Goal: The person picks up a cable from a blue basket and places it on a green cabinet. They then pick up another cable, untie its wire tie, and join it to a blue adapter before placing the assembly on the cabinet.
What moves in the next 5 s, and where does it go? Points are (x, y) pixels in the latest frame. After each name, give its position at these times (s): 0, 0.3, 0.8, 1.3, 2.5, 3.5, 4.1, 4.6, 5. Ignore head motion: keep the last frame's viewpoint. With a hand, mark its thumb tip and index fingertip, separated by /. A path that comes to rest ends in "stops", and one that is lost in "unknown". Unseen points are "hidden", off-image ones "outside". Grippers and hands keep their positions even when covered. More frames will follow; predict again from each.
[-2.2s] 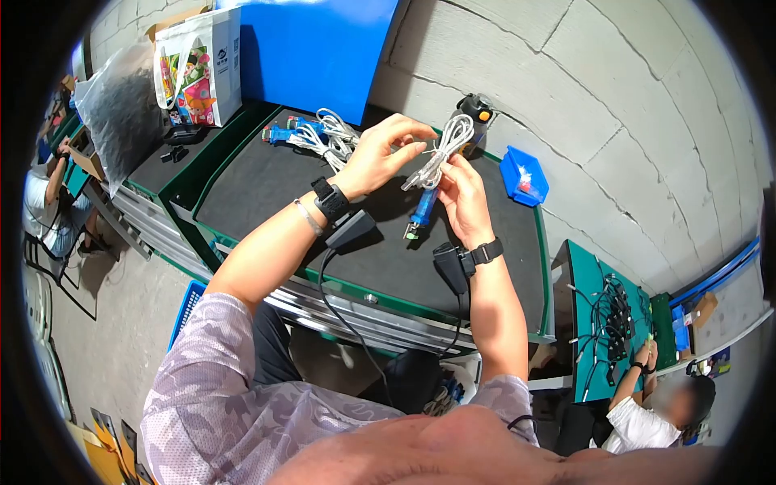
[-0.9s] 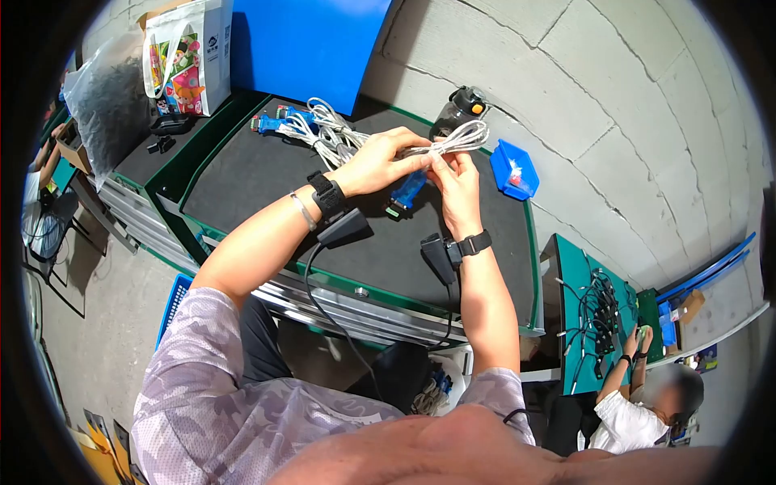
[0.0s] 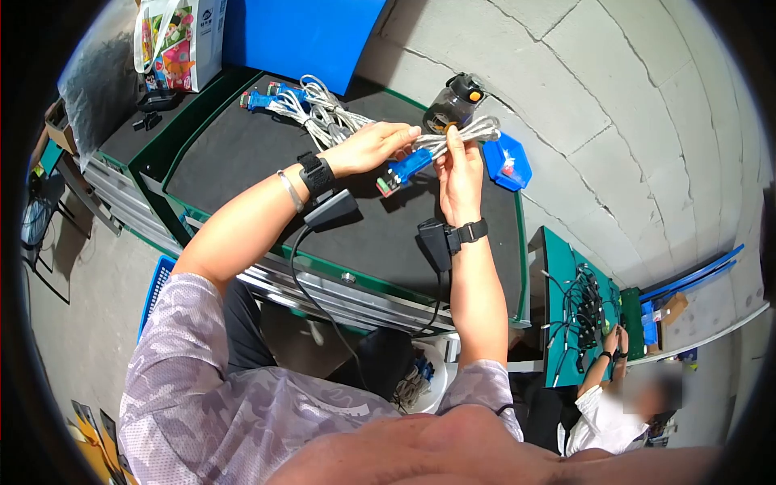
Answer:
coiled silver cable with blue serial plug: (451, 141) (454, 141) (447, 141) (444, 142) (449, 142) (448, 125) (462, 141) (477, 151) (506, 158)
small serial adapter with green terminal block: (387, 186) (394, 185) (382, 188) hidden hidden (415, 162) (414, 153) (427, 157) (425, 158)
left hand: (416, 132)/(415, 146) (415, 123)/(416, 147) (417, 137)/(411, 150) (414, 135)/(410, 127) (411, 112)/(419, 126) (426, 146)/(419, 176) (427, 153)/(415, 168) (441, 153)/(432, 173) (433, 146)/(428, 168)
right hand: (452, 131)/(449, 134) (470, 133)/(454, 130) (462, 130)/(445, 130) (453, 131)/(440, 135) (464, 129)/(451, 133) (447, 135)/(436, 130) (447, 132)/(429, 137) (464, 134)/(445, 146) (507, 144)/(497, 153)

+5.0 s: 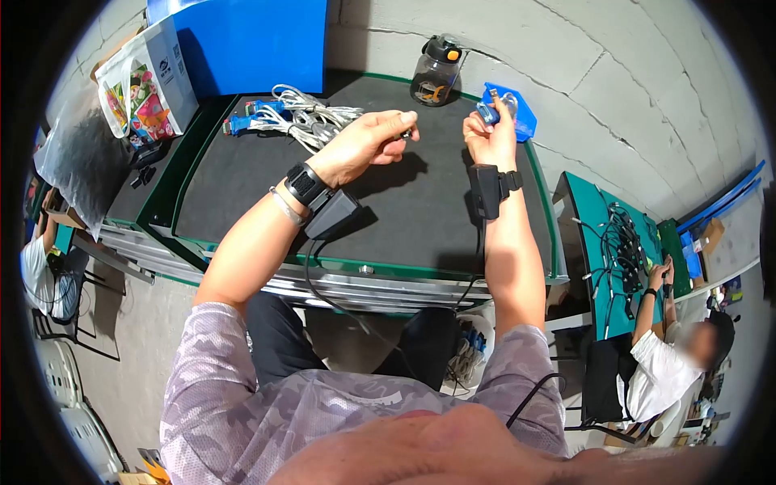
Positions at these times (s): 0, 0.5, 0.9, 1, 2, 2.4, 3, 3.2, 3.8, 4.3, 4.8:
coiled silver cable with blue serial plug: (500, 109) (457, 108) (447, 108) (444, 107) (454, 100) (458, 99) (454, 98) (452, 95) (469, 92) (458, 77) (464, 91)
left hand: (412, 117)/(414, 141) (422, 132)/(432, 135) (427, 150)/(437, 148) (427, 151)/(437, 149) (428, 149)/(435, 151) (428, 150)/(428, 157) (428, 152)/(427, 159) (424, 140)/(425, 148) (425, 155)/(412, 125) (417, 124)/(429, 135) (409, 117)/(431, 140)
right hand: (496, 95)/(489, 107) (462, 91)/(455, 107) (449, 91)/(440, 109) (445, 93)/(437, 112) (447, 90)/(431, 110) (444, 92)/(433, 112) (433, 96)/(423, 110) (464, 88)/(424, 92) (457, 89)/(434, 87) (465, 88)/(441, 105) (474, 87)/(451, 85)

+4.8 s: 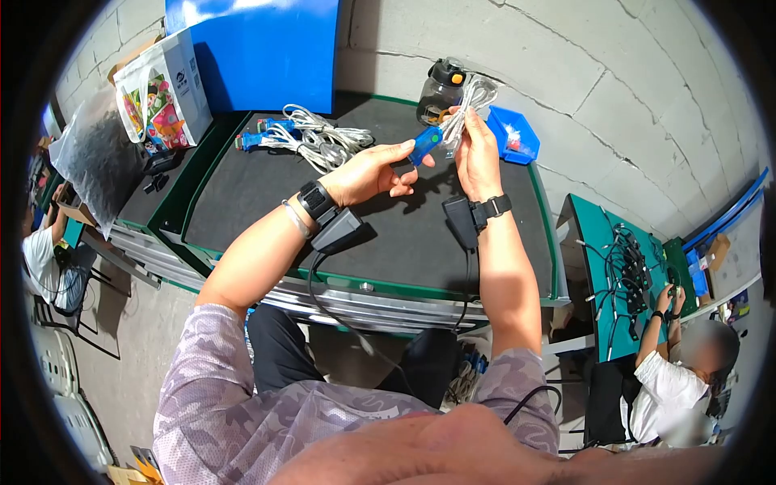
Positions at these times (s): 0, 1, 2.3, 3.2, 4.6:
coiled silver cable with blue serial plug: (463, 114) (450, 141) hidden hidden hidden
coiled silver cable with blue serial plug and black tie: (318, 126) (318, 126) (422, 130) (471, 118) (466, 125)
small serial adapter with green terminal block: hidden hidden (325, 140) (411, 167) (387, 138)
left hand: (410, 140)/(431, 162) (357, 165)/(365, 146) (418, 192)/(432, 184) (408, 144)/(419, 168) (397, 149)/(390, 123)
right hand: (473, 110)/(451, 109) (447, 140)/(455, 128) (409, 127)/(396, 112) (480, 112)/(452, 113) (429, 123)/(417, 120)

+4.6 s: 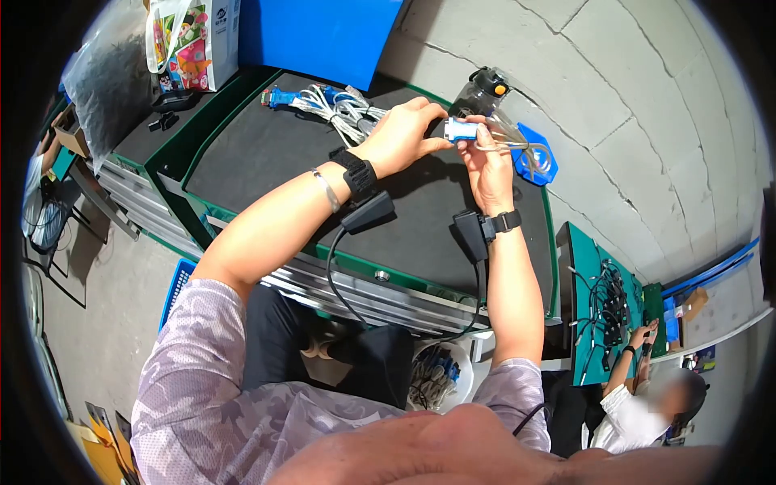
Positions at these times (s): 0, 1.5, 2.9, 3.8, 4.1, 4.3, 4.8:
coiled silver cable with blue serial plug and black tie: (502, 136) (496, 148) (487, 150) (494, 155) (508, 156) (499, 127) (471, 125)
small serial adapter with green terminal block: (438, 129) (435, 144) (410, 147) (416, 142) (422, 143) (422, 137) (431, 135)
left hand: (445, 142)/(444, 115) (450, 160)/(436, 138) (434, 155)/(417, 147) (432, 155)/(423, 147) (436, 163)/(427, 146) (433, 159)/(436, 138) (434, 157)/(445, 128)
right hand: (483, 126)/(471, 119) (484, 131)/(465, 131) (444, 137)/(438, 133) (453, 133)/(445, 129) (485, 127)/(472, 122) (517, 127)/(493, 121) (493, 130)/(465, 123)

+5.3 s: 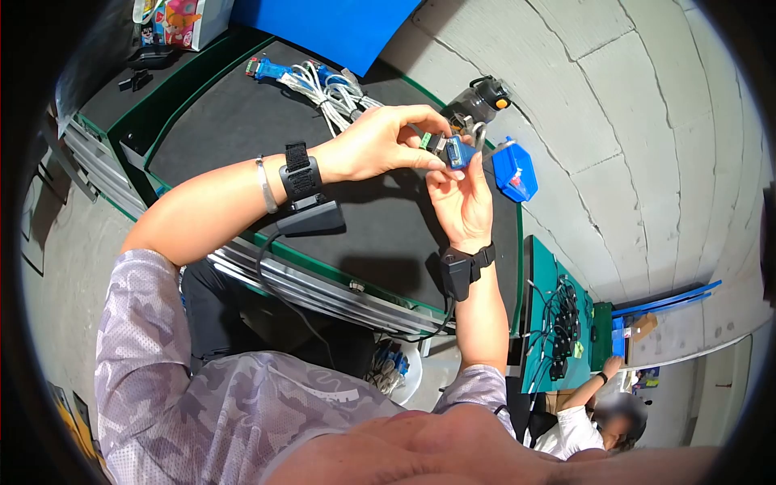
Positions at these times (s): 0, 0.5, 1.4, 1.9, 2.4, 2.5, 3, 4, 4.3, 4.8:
coiled silver cable with blue serial plug and black tie: (470, 141) (491, 166) (490, 172) (490, 172) (489, 178) (488, 180) (493, 184) (490, 148) (477, 147) (484, 147)
small serial adapter with green terminal block: (433, 144) (427, 141) (421, 139) (418, 140) (414, 141) (413, 141) (409, 156) (404, 180) (399, 193) (403, 199)
left hand: (434, 166)/(445, 133) (430, 159)/(437, 127) (423, 154)/(430, 128) (422, 156)/(428, 127) (417, 160)/(424, 129) (417, 163)/(422, 131) (429, 175)/(416, 155) (429, 151)/(424, 180) (429, 158)/(426, 183) (436, 177)/(434, 147)
right hand: (484, 155)/(467, 139) (469, 154)/(466, 136) (463, 154)/(462, 136) (459, 154)/(461, 137) (451, 154)/(451, 139) (448, 154)/(446, 141) (446, 152)/(434, 151) (495, 152)/(470, 144) (490, 151)/(467, 138) (474, 153)/(463, 139)

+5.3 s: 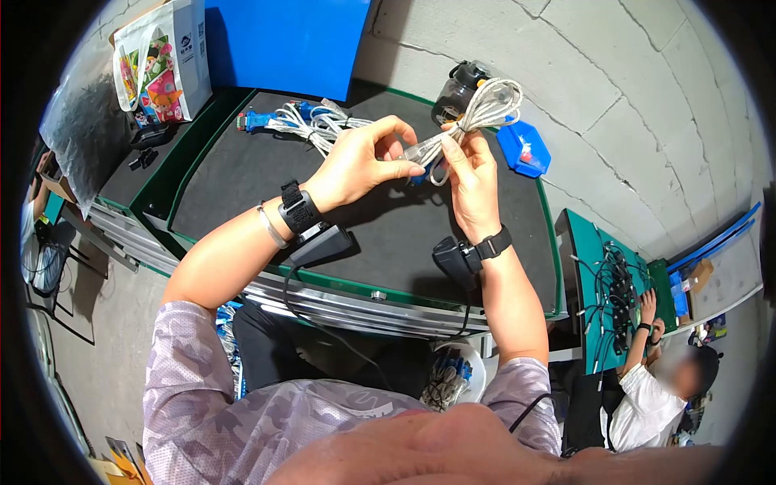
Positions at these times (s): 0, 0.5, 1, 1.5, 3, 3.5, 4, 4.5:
coiled silver cable with blue serial plug and black tie: (461, 130) (452, 132) (437, 133) (437, 134) (430, 134) (422, 139) (428, 141) (409, 159)
small serial adapter with green terminal block: (403, 206) (409, 211) hidden hidden (387, 213) (394, 229) (401, 233) (402, 261)
left hand: (419, 173)/(409, 145) (421, 159)/(421, 168) (427, 178)/(427, 149) (427, 175)/(427, 167) (419, 178)/(426, 159) (419, 168)/(420, 165) (407, 128)/(409, 140) (402, 144)/(418, 113)
right hand: (448, 140)/(445, 126) (452, 138)/(437, 131) (440, 142)/(419, 132) (441, 139)/(423, 130) (438, 145)/(426, 150) (437, 143)/(417, 141) (433, 147)/(409, 152) (423, 162)/(399, 179)

